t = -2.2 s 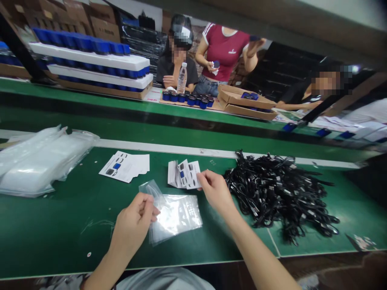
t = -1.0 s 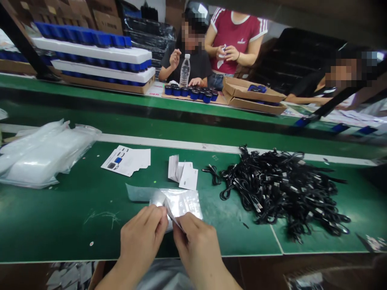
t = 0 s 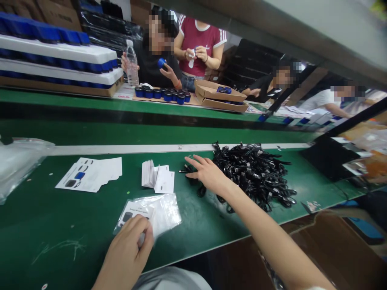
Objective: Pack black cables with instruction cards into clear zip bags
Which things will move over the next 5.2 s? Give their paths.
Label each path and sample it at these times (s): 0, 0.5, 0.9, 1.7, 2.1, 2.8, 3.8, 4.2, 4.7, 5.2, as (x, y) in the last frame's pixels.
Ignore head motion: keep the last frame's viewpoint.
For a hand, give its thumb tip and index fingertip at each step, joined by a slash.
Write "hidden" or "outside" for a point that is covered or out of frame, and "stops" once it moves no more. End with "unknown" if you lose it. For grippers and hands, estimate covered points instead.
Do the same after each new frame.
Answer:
clear zip bag: (134, 217) (131, 217) (129, 217) (138, 222) (143, 240) (150, 236) (149, 230) (151, 232) (149, 237) (153, 246)
white instruction card: (133, 215) (131, 214) (128, 214) (134, 218) (138, 238) (149, 240) (149, 233) (149, 238) (149, 242) (152, 251)
coiled black cable: (189, 170) (157, 233) (155, 233) (148, 227) (138, 245) (150, 240) (149, 231) (149, 234) (150, 243) (153, 252)
left hand: (151, 227)/(147, 243) (141, 234)/(150, 234) (144, 232)/(148, 236) (147, 245)/(153, 250) (153, 254)/(150, 213) (141, 223)/(143, 224) (142, 219)/(145, 220) (141, 231)/(148, 231) (140, 224)/(142, 223) (148, 236)/(151, 246)
right hand: (196, 174)/(187, 178) (154, 244)/(149, 252) (159, 236)/(151, 242) (161, 231)/(160, 244) (154, 238)/(159, 244) (165, 218)/(165, 227) (156, 221)/(152, 226) (148, 231)/(142, 233) (159, 221)/(158, 227) (161, 235)/(156, 244)

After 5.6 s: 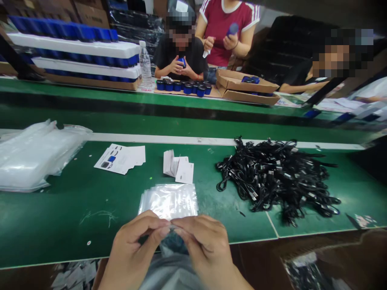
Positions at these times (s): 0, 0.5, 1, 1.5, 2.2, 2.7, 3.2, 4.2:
clear zip bag: hidden (167, 204) (167, 204) (167, 214) (168, 221) (167, 225) (167, 222) (164, 220)
right hand: (178, 232)/(168, 231) (169, 222)/(165, 213) (171, 221)/(165, 221) (173, 234)/(166, 228) (176, 219)/(178, 233) (167, 226)/(171, 236) (165, 232)/(169, 243) (174, 239)/(167, 230)

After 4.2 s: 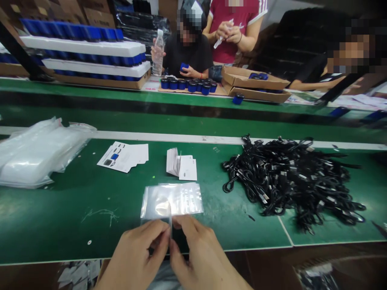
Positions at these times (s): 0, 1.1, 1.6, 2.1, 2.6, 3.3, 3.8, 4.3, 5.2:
clear zip bag: (166, 222) (147, 210) (137, 193) (125, 191) (134, 191) (149, 194) (145, 201) (160, 215) (157, 199)
white instruction card: (188, 169) (185, 168) (167, 210) (149, 223) (158, 229) (168, 234) (174, 223) (157, 213) (157, 196)
left hand: (167, 230)/(166, 244) (151, 224)/(147, 241) (136, 203)/(140, 213) (121, 203)/(126, 214) (131, 206)/(134, 218) (151, 215)/(154, 222) (160, 225)/(165, 225) (171, 245)/(176, 251) (172, 213)/(174, 219)
right hand: (176, 242)/(169, 232) (174, 182)/(187, 160) (187, 206)/(181, 205) (164, 231)/(169, 206) (149, 237)/(161, 239) (167, 234)/(163, 234) (179, 238)/(170, 246) (168, 219)/(175, 228) (196, 215)/(188, 220)

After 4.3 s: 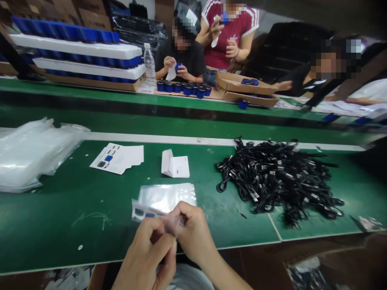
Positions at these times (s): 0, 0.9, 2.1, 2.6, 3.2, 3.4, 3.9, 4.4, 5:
clear zip bag: (154, 216) (153, 200) (165, 226) (166, 239) (169, 234) (171, 232) (175, 235) (174, 241) (173, 240)
white instruction card: (151, 214) (152, 197) (159, 220) (165, 242) (168, 238) (170, 236) (174, 240) (173, 247) (173, 246)
coiled black cable: hidden (179, 216) (168, 225) (166, 241) (168, 237) (170, 234) (175, 237) (173, 246) (173, 246)
left hand: (165, 244)/(170, 251) (167, 213)/(168, 220) (176, 242)/(176, 231) (167, 221)/(167, 230) (159, 215)/(159, 226) (160, 217)/(161, 225) (166, 233)/(169, 232) (165, 229)/(171, 231) (170, 233)/(173, 241)
right hand: (163, 220)/(169, 228) (189, 215)/(182, 219) (173, 231)/(182, 239) (180, 228)/(180, 226) (187, 218)/(186, 228) (182, 220)/(181, 225) (167, 240)/(170, 238) (181, 230)/(179, 238) (178, 233)/(176, 241)

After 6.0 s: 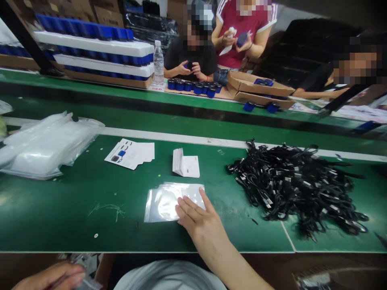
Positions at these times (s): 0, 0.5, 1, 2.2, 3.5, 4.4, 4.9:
clear zip bag: (174, 202) (174, 202) (174, 203) (179, 213) (190, 195) (154, 208) (153, 197)
right hand: (180, 213)/(174, 207) (184, 214)/(178, 215) (190, 230)/(182, 222) (178, 232)/(179, 242) (210, 221)/(204, 225) (180, 179)/(187, 170) (184, 154)/(188, 162)

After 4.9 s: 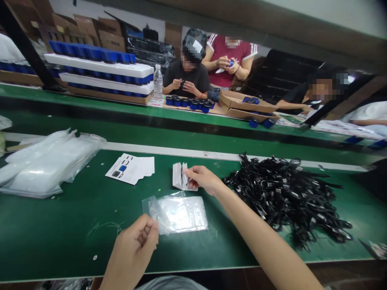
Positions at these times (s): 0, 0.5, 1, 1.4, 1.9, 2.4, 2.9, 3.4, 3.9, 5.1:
clear zip bag: (156, 213) (155, 189) (148, 197) (153, 198) (168, 207) (169, 205) (171, 204) (170, 203) (171, 211) (187, 245)
white instruction card: (190, 178) (166, 230) (173, 229) (177, 225) (169, 211) (164, 204) (166, 203) (165, 201) (166, 207) (177, 246)
coiled black cable: hidden hidden hidden hidden hidden hidden (231, 197) (195, 222) (192, 232) (187, 245)
left hand: (159, 223)/(155, 242) (155, 206)/(154, 213) (148, 204)/(149, 213) (165, 216)/(164, 224) (176, 231)/(179, 233) (180, 225)/(180, 230) (183, 219)/(182, 229) (181, 218)/(182, 223) (181, 233)/(185, 237) (194, 257)/(194, 237)
right hand: (183, 169)/(188, 176) (178, 229)/(176, 240) (173, 237)/(173, 252) (185, 229)/(180, 239) (190, 228)/(189, 241) (207, 211)/(203, 211) (242, 200)/(228, 187) (200, 233)/(185, 232) (194, 246)/(182, 240) (191, 243)/(202, 249)

